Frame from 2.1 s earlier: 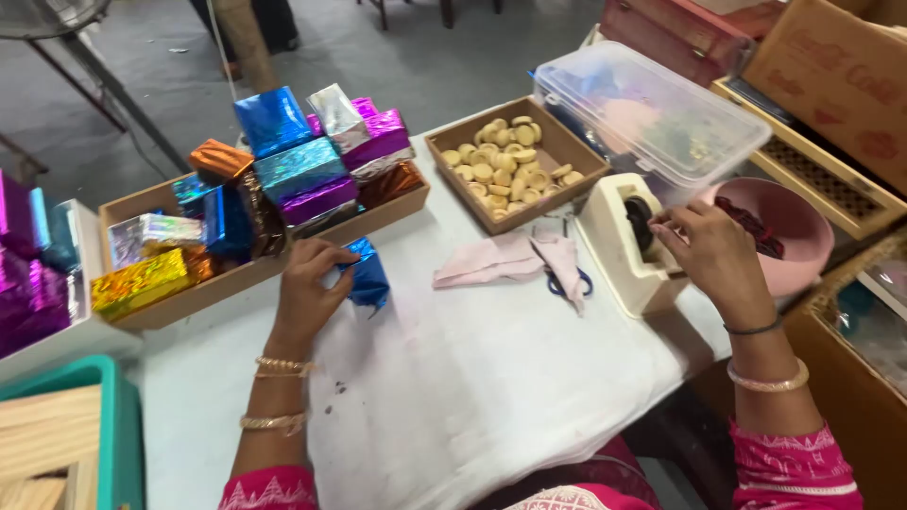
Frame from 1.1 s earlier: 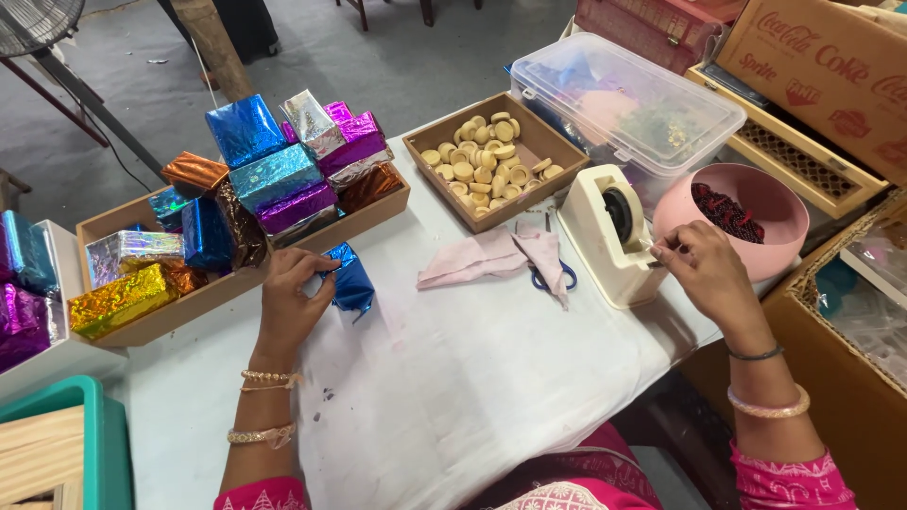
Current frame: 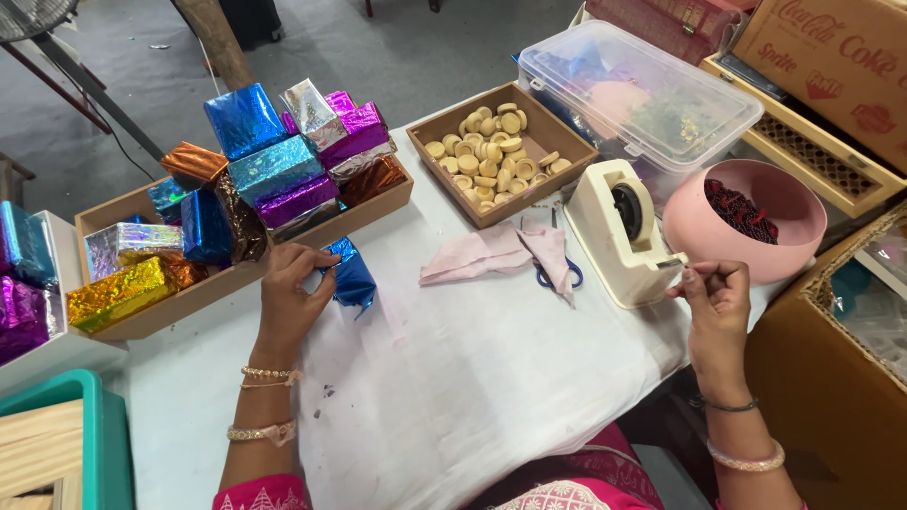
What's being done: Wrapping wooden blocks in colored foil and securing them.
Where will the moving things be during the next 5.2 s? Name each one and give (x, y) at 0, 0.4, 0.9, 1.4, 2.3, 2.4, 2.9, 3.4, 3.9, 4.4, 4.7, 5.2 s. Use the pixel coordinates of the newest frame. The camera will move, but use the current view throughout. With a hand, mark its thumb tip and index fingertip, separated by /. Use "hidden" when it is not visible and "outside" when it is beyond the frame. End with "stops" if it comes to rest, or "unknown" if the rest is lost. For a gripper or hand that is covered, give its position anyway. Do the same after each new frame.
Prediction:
right hand: (688, 272)/(699, 270) (675, 282)/(678, 279) (623, 300)/(628, 298) (370, 256)/(380, 255) (344, 252)/(353, 245) (340, 254)/(347, 237) (348, 245)/(350, 237) (336, 246)/(337, 232) (334, 254)/(343, 236) (351, 250)/(352, 236) (355, 264)/(353, 240) (351, 260)/(349, 238)

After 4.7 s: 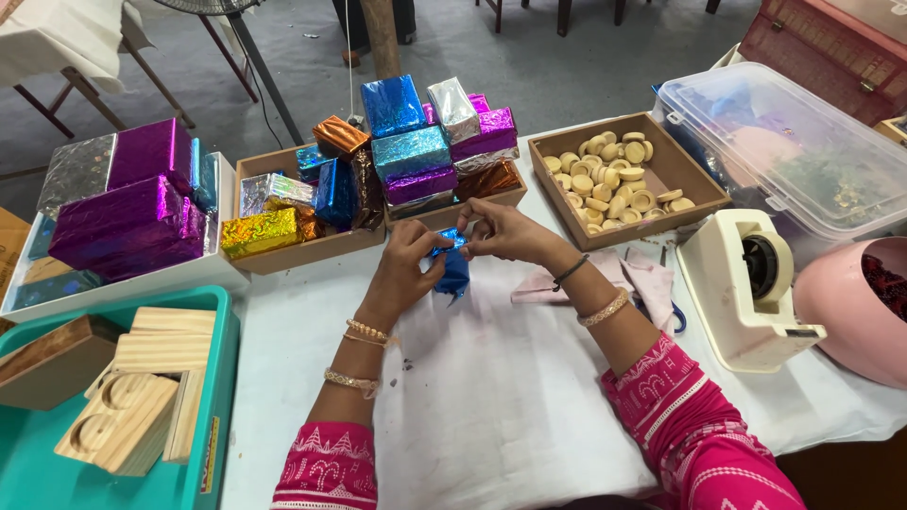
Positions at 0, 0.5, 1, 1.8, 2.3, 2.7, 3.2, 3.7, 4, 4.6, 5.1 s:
blue foil-wrapped block: (451, 264) (452, 264) (450, 263) (431, 242) (444, 213) (449, 251) (454, 258) stops
left hand: (443, 255)/(448, 244) (445, 257)/(445, 246) (439, 254)/(441, 244) (419, 228)/(395, 211) (413, 238)/(409, 220) (447, 264)/(435, 227) (455, 267)/(446, 223) (456, 265)/(445, 220) (462, 266)/(450, 222) (468, 258)/(457, 229) (464, 249)/(454, 231)
right hand: (462, 251)/(464, 229) (461, 247)/(462, 226) (459, 253)/(463, 230) (458, 251)/(464, 245) (446, 231)/(448, 223) (464, 265)/(457, 238) (467, 252)/(450, 236) (454, 233)/(456, 224) (450, 251)/(451, 233) (472, 239)/(463, 238) (477, 239)/(472, 234)

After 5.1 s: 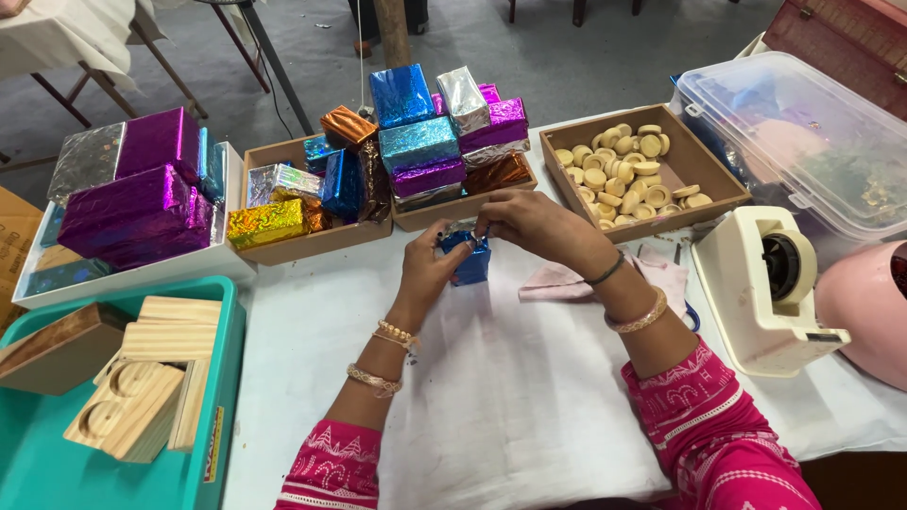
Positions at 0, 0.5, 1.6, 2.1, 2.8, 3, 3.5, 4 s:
left hand: (473, 244)/(463, 226) (471, 243)/(464, 228) (473, 240)/(464, 231) (472, 236)/(463, 237) (461, 231)/(465, 232) (454, 230)/(446, 226) (452, 237)/(439, 237) (467, 241)/(460, 236)
right hand: (487, 235)/(482, 229) (484, 239)/(486, 232) (476, 212)/(486, 191) (477, 234)/(473, 204) (469, 243)/(462, 215) (470, 241)/(461, 215) (470, 235)/(458, 212) (473, 229)/(461, 207)

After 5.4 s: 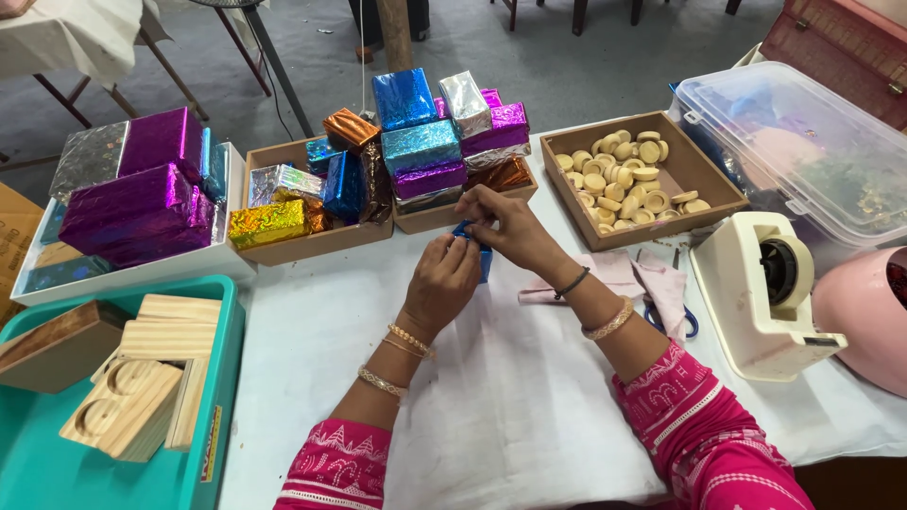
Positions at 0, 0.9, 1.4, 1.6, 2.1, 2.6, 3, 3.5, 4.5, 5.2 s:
left hand: (473, 257)/(474, 239) (453, 248)/(452, 228) (467, 257)/(463, 249) (466, 257)/(463, 245) (468, 257)/(463, 237) (466, 254)/(463, 246) (466, 260)/(464, 245) stops
right hand: (470, 228)/(463, 210) (476, 251)/(464, 226) (472, 249)/(474, 229) (474, 250)/(471, 229) (472, 248)/(470, 225) (485, 213)/(491, 192) (535, 210)/(554, 182) (769, 305)/(799, 282) (830, 314)/(837, 318) (859, 333)/(860, 339)

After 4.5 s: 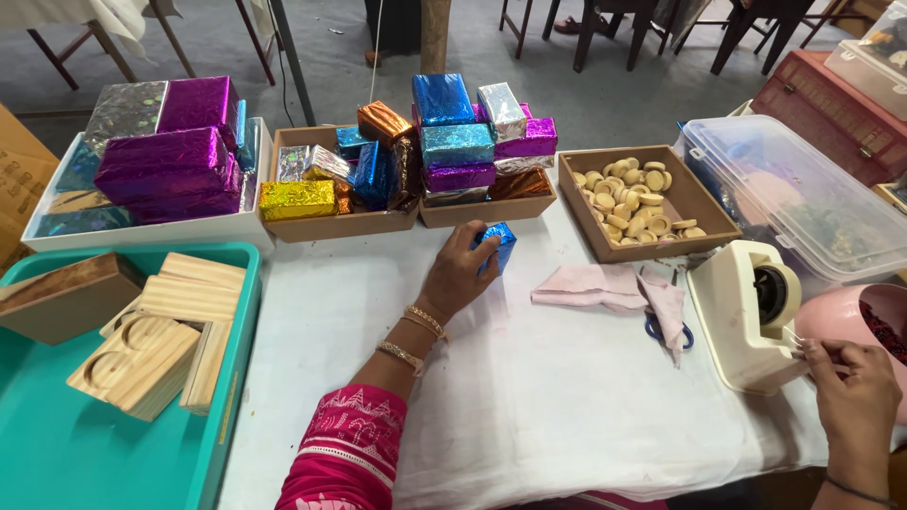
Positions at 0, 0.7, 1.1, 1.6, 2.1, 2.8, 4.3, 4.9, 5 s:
right hand: (811, 347)/(816, 352) (834, 367)/(835, 372) (814, 378)/(826, 385) (804, 381)/(803, 393) (613, 286)/(621, 276) (498, 229)/(508, 228) (508, 244)/(505, 231) stops

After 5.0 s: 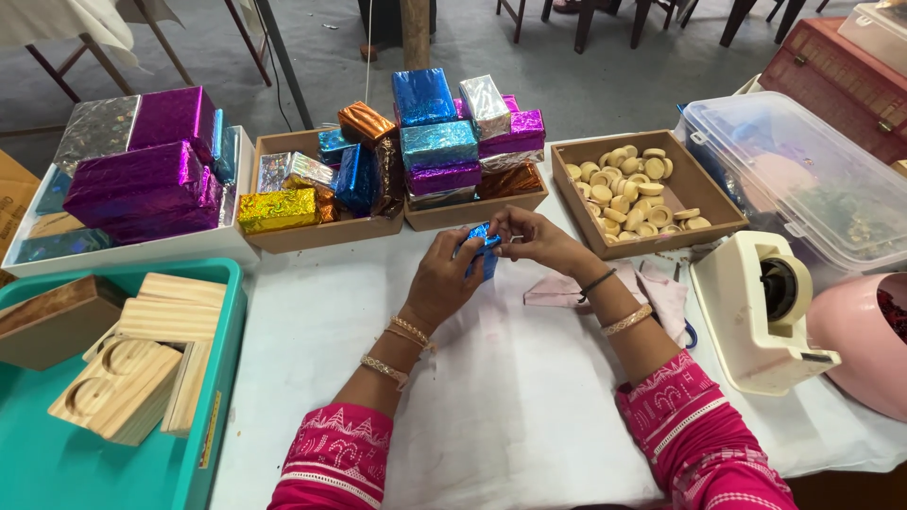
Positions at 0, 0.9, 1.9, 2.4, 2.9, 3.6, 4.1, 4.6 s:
blue foil-wrapped block: (480, 249) (469, 240) (467, 234) (466, 250) (441, 244) (360, 188) (361, 180) (356, 179)
left hand: (482, 260)/(479, 239) (473, 261)/(461, 228) (446, 242)/(436, 214) (454, 269)/(446, 237) (421, 253)/(417, 228) (350, 204)/(339, 203) (371, 209)/(340, 198) (369, 215)/(337, 197)
right hand: (497, 252)/(491, 232) (488, 250)/(482, 219) (501, 242)/(492, 208) (499, 262)/(484, 227) (489, 255)/(483, 221) (485, 257)/(477, 241) (482, 261)/(473, 246) (475, 264)/(468, 251)

